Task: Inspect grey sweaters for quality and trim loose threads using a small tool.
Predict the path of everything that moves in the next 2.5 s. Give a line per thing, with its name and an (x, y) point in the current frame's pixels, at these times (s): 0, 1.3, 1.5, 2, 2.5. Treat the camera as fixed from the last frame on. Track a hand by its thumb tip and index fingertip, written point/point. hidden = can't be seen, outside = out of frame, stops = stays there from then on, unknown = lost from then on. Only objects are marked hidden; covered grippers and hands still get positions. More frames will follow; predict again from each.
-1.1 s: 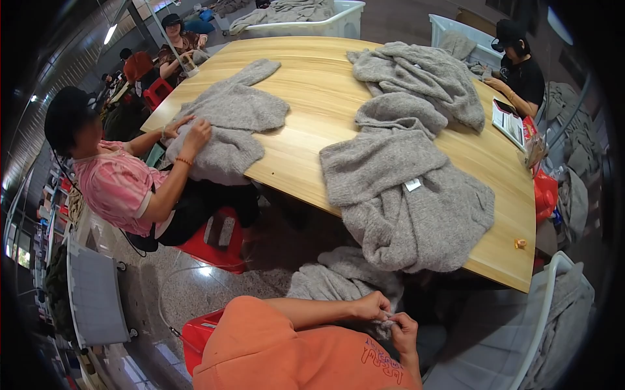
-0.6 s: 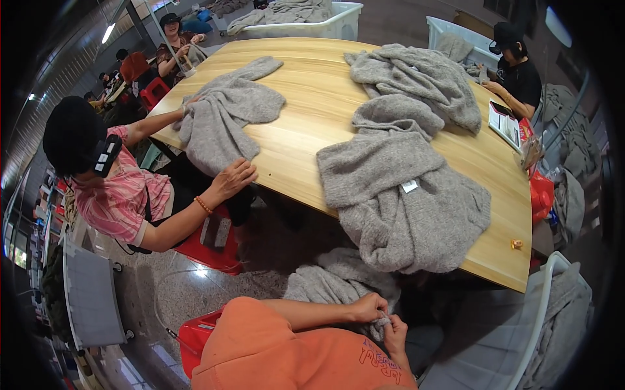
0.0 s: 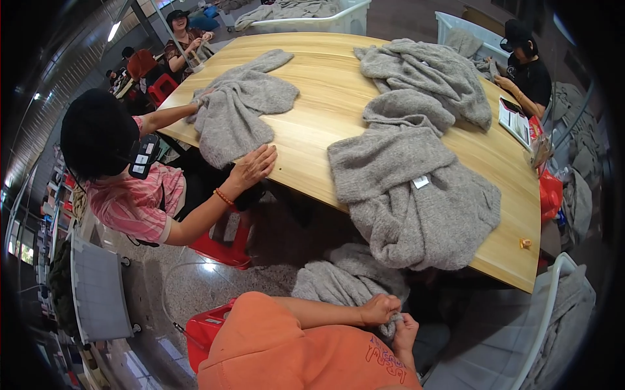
grey knit sweater: (350, 281) (375, 293) (376, 293) (378, 294) (371, 296)
left hand: (394, 311)/(394, 310) (387, 314)/(394, 314) (386, 312)/(393, 313) (389, 316)/(393, 318) (342, 300)/(358, 282)
right hand: (396, 319)/(393, 319) (397, 322)/(397, 315) (393, 322)/(398, 319) (396, 322)/(400, 319) (403, 326)/(408, 323)

